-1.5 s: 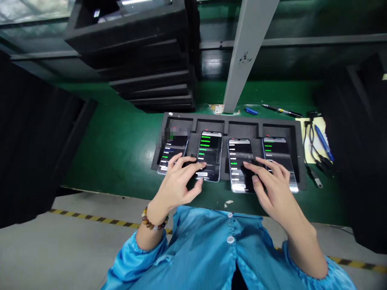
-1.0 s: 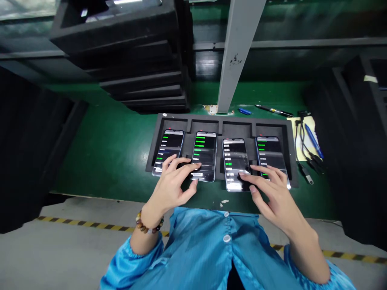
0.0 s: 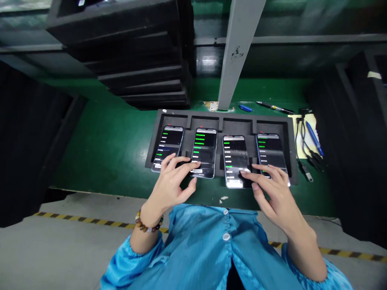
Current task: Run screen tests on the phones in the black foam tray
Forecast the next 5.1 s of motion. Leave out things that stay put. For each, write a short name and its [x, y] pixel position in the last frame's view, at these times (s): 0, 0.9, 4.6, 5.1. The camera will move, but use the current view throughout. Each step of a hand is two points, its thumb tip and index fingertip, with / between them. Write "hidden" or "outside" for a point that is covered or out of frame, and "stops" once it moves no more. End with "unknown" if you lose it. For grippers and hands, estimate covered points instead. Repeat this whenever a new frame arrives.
black foam tray: [220, 149] [220, 149] outside outside
black foam tray: [115, 8] [115, 8] [115, 8] outside
smartphone: [168, 147] [168, 147] outside hidden
smartphone: [204, 152] [204, 152] outside hidden
smartphone: [236, 161] [236, 161] outside outside
smartphone: [272, 156] [272, 156] outside outside
smartphone: hidden hidden outside [105, 26]
left hand: [194, 177]/[200, 166] [146, 165]/[154, 156] outside [123, 34]/[104, 6]
right hand: [255, 186]/[243, 176] [217, 171]/[204, 162] outside unknown

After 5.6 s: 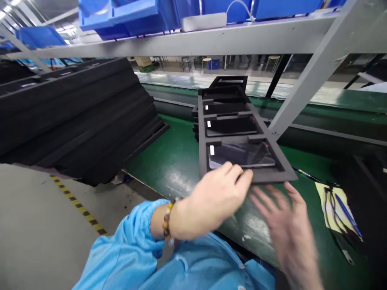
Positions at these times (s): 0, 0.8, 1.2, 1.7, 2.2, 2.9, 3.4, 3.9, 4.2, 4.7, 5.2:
black foam tray: [236, 133] [245, 207] [243, 203] stops
smartphone: [223, 96] [206, 186] [205, 181] [203, 188] [201, 192] [201, 192] [201, 192] [209, 189] [212, 189] stops
smartphone: [226, 107] [227, 198] [226, 197] [225, 194] [225, 188] [225, 202] stops
smartphone: [232, 126] [257, 211] [257, 207] [255, 204] [255, 197] [257, 212] [260, 216] stops
smartphone: [241, 154] [301, 225] [292, 210] [292, 220] [297, 228] [297, 228] [292, 221] [292, 220] [300, 225] [295, 223] [295, 223]
left hand: [243, 184]/[253, 176] [189, 177]/[189, 173] [211, 188]/[203, 174] [207, 187]/[201, 175] [238, 191]/[236, 181] [237, 199]/[237, 190] [225, 190]/[222, 180] [209, 189]/[203, 179] [210, 189]/[203, 180] [205, 189]/[202, 181] [196, 193]/[201, 186]
right hand: [274, 197]/[272, 177] [320, 222]/[320, 212] [282, 215]/[294, 206] [288, 222]/[293, 213] [246, 202]/[255, 189] [251, 214]/[253, 199] [287, 226]/[303, 216] [285, 222]/[300, 211] [300, 233]/[306, 217] [319, 264]/[306, 244] [273, 238]/[263, 223]

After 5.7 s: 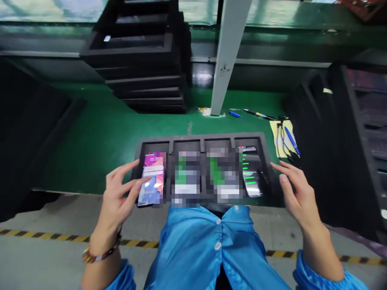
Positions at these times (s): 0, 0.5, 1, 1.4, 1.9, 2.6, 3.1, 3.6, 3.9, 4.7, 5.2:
left hand: [141, 180]/[152, 176] [144, 180]/[150, 167] [147, 178]/[154, 169] [174, 178]/[180, 167] [194, 183]/[203, 171] [171, 185]/[181, 173] [169, 185]/[178, 174] [179, 186]/[188, 173] [164, 186]/[173, 173] [135, 192]/[145, 182] [126, 198]/[139, 187]
right hand: [281, 178]/[273, 166] [270, 135]/[270, 138] [270, 164]/[258, 155] [263, 163]/[251, 157] [271, 172]/[257, 164] [236, 170]/[226, 160] [239, 189]/[225, 180] [237, 184]/[225, 175] [236, 193]/[221, 184] [199, 185]/[185, 177] [199, 195]/[182, 189]

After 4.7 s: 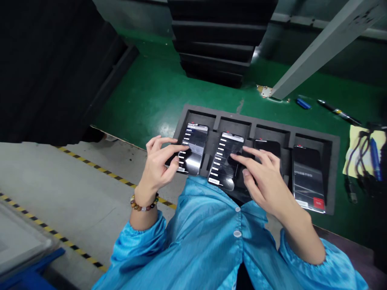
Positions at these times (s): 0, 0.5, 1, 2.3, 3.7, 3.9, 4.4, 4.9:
smartphone: [266, 161] [266, 161] [266, 161] [266, 161] [273, 174] [269, 169] [270, 172] [271, 172]
short black USB adapter cable: [362, 157] [365, 157] [369, 158] [360, 269] [315, 222] stops
short black USB adapter cable: hidden hidden hidden outside [372, 134] outside [288, 228] [268, 209]
left hand: [178, 156]/[187, 150] [170, 158]/[181, 152] [174, 157]/[183, 147] [332, 160]/[309, 150] [340, 159]/[315, 151] [295, 150]/[285, 141] [292, 155]/[285, 143] [296, 159]/[286, 144]
right hand: [245, 171]/[230, 158] [242, 181]/[225, 169] [366, 158]/[368, 153] [368, 259]/[354, 254] [374, 131]/[370, 130] [386, 138]/[386, 135] [293, 239]/[285, 231] [273, 217]/[265, 211]

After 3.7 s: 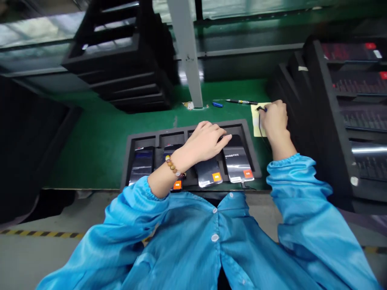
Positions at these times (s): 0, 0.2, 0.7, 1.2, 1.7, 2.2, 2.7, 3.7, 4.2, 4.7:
smartphone: [173, 161] [173, 161] [173, 161] [173, 161] [173, 161] [173, 161] [162, 170] [165, 169] [169, 167] [169, 167]
short black USB adapter cable: [264, 110] [272, 109] [223, 203] [215, 195] [213, 193] stops
short black USB adapter cable: [260, 125] [260, 125] [260, 125] [260, 125] [260, 125] [266, 116] [209, 203] [175, 196] [171, 196] [171, 196]
blue pen: [266, 119] [266, 119] [266, 119] [266, 119] [266, 119] [266, 119] [266, 119] [266, 119] [266, 111] [215, 194]
left hand: [231, 136]/[227, 136] [208, 141]/[208, 136] [209, 145]/[209, 138] [211, 147]/[209, 139] [212, 147]/[209, 139] [164, 147]/[172, 141] [172, 151]/[175, 146] [173, 152]/[176, 148] [109, 156]/[122, 151] [115, 167]/[129, 158]
right hand: [264, 108]/[265, 108] [267, 110]/[269, 108] [222, 210]/[217, 206] [214, 200]/[212, 197] [216, 199]/[215, 193] [257, 106]/[261, 112] [209, 214]/[206, 205] [170, 206]/[173, 204] [253, 105]/[258, 105] [179, 179]/[177, 176]

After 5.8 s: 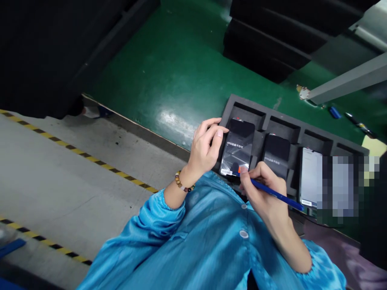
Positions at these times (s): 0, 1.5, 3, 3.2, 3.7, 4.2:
blue pen: [273, 193] [335, 225] outside outside [381, 241] [378, 239]
right hand: [241, 170]/[250, 185] [292, 189]/[299, 210] [353, 203]/[356, 227] [346, 206]/[351, 228] [336, 203]/[341, 224] [336, 203]/[342, 223]

